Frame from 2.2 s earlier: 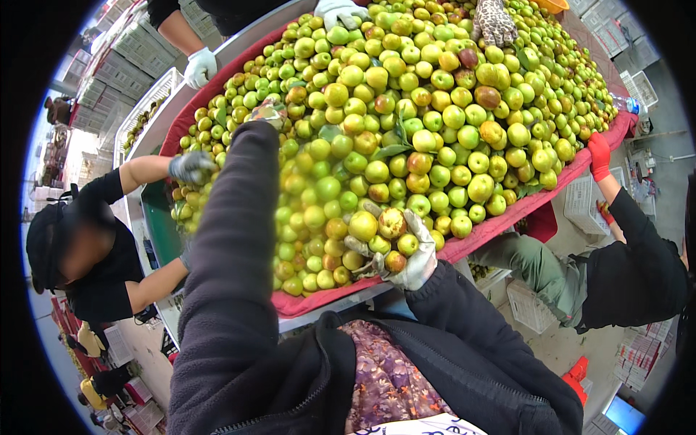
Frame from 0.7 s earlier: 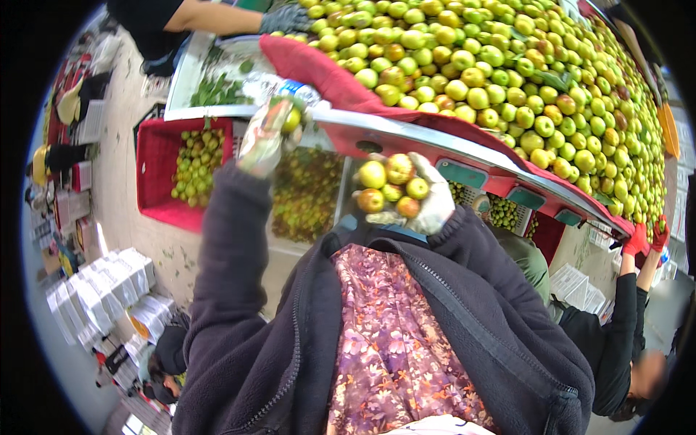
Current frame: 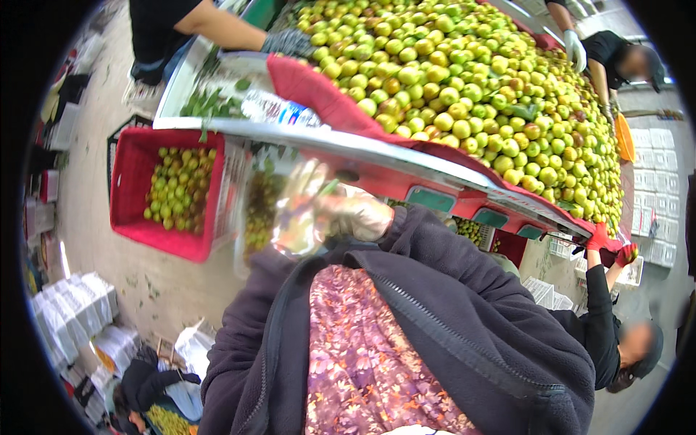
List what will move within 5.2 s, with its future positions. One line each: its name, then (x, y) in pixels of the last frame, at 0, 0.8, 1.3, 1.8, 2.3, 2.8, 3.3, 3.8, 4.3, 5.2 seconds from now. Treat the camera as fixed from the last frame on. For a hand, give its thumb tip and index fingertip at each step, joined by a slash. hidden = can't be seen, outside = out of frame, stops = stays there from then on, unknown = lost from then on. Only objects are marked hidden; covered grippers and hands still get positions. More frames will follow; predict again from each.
handful of yellow-green jujubes: hidden hidden hidden hidden hidden hidden hidden hidden (379, 91) (350, 98)
left hand: (325, 207)/(318, 172) (350, 82)/(349, 76) (353, 83)/(350, 63) (368, 46)/(377, 48) (375, 68)/(380, 70) (358, 77)/(365, 80) (362, 78)/(369, 78) (366, 76)/(372, 72) (380, 86)/(382, 85) (322, 78)/(356, 86)
right hand: (328, 197)/(312, 193) (393, 48)/(400, 37) (456, 12)/(456, 14) (445, 15)/(445, 13) (424, 40)/(430, 29) (447, 58)/(451, 54) (424, 40)/(420, 38) (423, 57)/(426, 60) (418, 85)/(415, 78) (380, 39)/(375, 33)

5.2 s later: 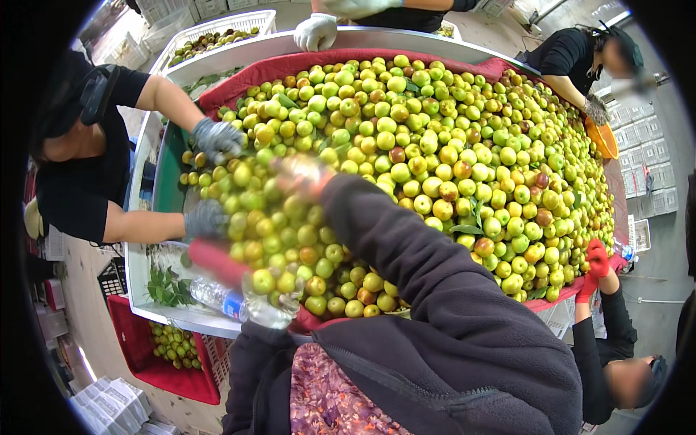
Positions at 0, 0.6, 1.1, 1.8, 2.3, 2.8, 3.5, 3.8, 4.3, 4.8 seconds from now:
handful of yellow-green jujubes: (274, 283) (282, 282) (290, 279) (286, 278) (259, 292) (256, 375) hidden hidden hidden hidden
left hand: (240, 272)/(276, 264) (253, 267)/(286, 259) (261, 266)/(295, 252) (256, 264)/(286, 246) (226, 291)/(248, 262) (229, 379)/(244, 361) (245, 238)/(248, 224) (242, 163)/(245, 154) (242, 152)/(250, 151) (257, 161)/(266, 157)
right hand: (289, 178)/(284, 167) (334, 145)/(336, 143) (348, 172)/(342, 165) (292, 165)/(293, 163) (277, 299)/(252, 279) (259, 363)/(238, 338) (309, 271)/(303, 257) (315, 241)/(304, 230) (315, 240)/(302, 228) (336, 207)/(313, 203)

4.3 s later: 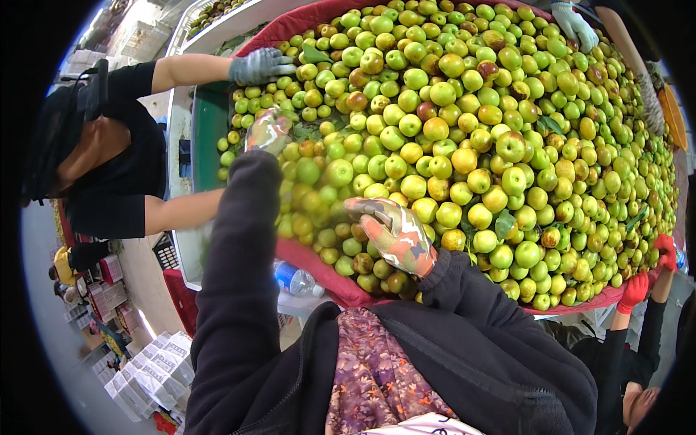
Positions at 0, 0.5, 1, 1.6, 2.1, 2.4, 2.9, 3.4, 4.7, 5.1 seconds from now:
handful of yellow and brown jujubes: hidden hidden (384, 216) (398, 209) (388, 216) (383, 219) (366, 229) (369, 237) hidden hidden
left hand: (281, 114)/(290, 111) (297, 127)/(308, 120) (311, 146)/(307, 134) (362, 109)/(373, 99) (344, 98)/(348, 101) (427, 106)/(430, 93) (490, 104)/(489, 90) (305, 247)/(308, 200) (381, 238)/(390, 210) (450, 154)/(460, 133)
right hand: (366, 224)/(351, 209) (390, 186)/(364, 176) (386, 196)/(361, 194) (423, 173)/(381, 163) (402, 180)/(378, 193) (389, 186)/(372, 190) (368, 201)/(349, 198) (374, 206)/(340, 207) (386, 254)/(368, 248) (390, 248)/(370, 244)

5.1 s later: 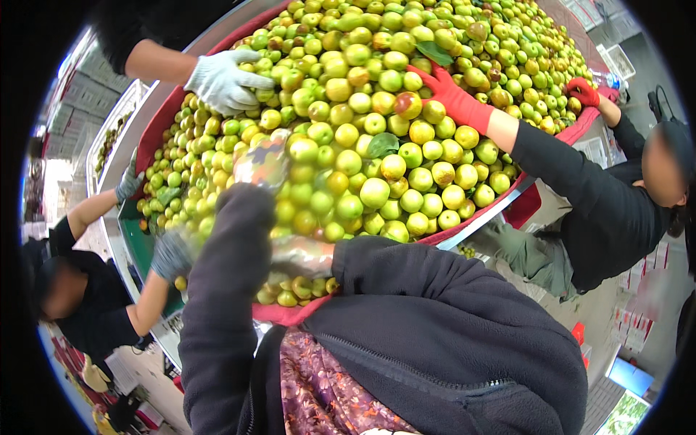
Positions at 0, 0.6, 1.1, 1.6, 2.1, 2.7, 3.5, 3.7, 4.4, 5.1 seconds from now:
left hand: (285, 158)/(285, 137) (244, 199)/(236, 174) (202, 191)/(202, 180) (191, 156)/(197, 151) (216, 172)/(210, 157) (209, 170)/(204, 156) (235, 165)/(231, 157) (253, 125)/(261, 110) (218, 236)/(217, 229) (245, 170)/(238, 159)
right hand: (265, 257)/(251, 263) (262, 256)/(254, 269) (247, 263)/(239, 265) (269, 258)/(241, 245) (254, 253)/(249, 261) (253, 268)/(249, 264) (259, 240)/(252, 251) (257, 239)/(254, 259) (260, 265)/(260, 272) (260, 275)/(255, 268)

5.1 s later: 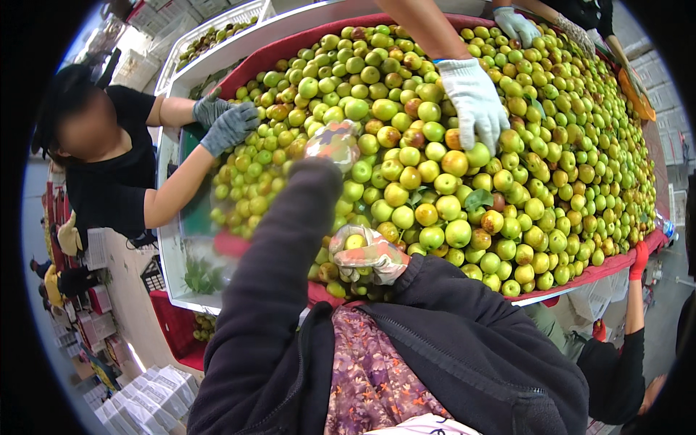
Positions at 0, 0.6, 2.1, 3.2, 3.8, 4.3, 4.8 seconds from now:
handful of blemished yellow jujubes: (357, 250) (364, 249) (344, 359) hidden hidden hidden hidden
left hand: (354, 145)/(352, 130) (346, 131)/(339, 122) (233, 354)/(229, 330) (350, 251)/(345, 228) (283, 222)/(280, 205) (295, 194)/(294, 188) (372, 259)/(376, 248)
right hand: (341, 259)/(334, 247) (351, 242)/(333, 241) (333, 343)/(314, 344) (378, 259)/(365, 241) (416, 263)/(409, 247) (442, 244)/(438, 223) (409, 228)/(414, 222)

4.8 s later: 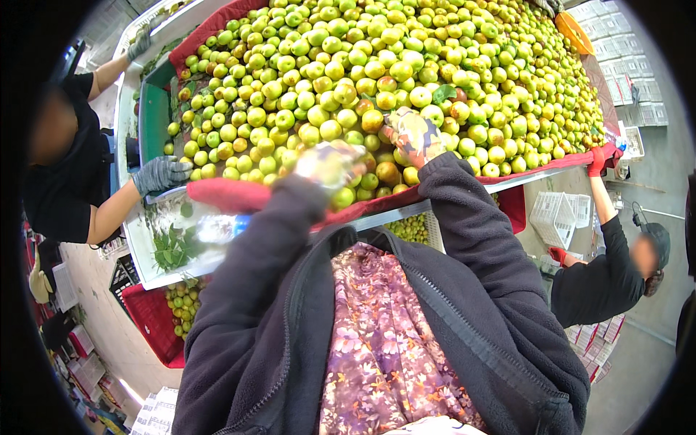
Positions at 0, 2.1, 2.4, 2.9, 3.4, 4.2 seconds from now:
left hand: (359, 161)/(360, 153) (300, 143)/(299, 133) (296, 141)/(300, 128) (292, 105)/(288, 90) (280, 97)/(285, 77) (287, 37)/(280, 24)
right hand: (387, 130)/(389, 127) (387, 139)/(385, 134) (369, 153)/(368, 140) (350, 136)/(364, 128) (348, 102)/(348, 91) (326, 115)/(317, 102)

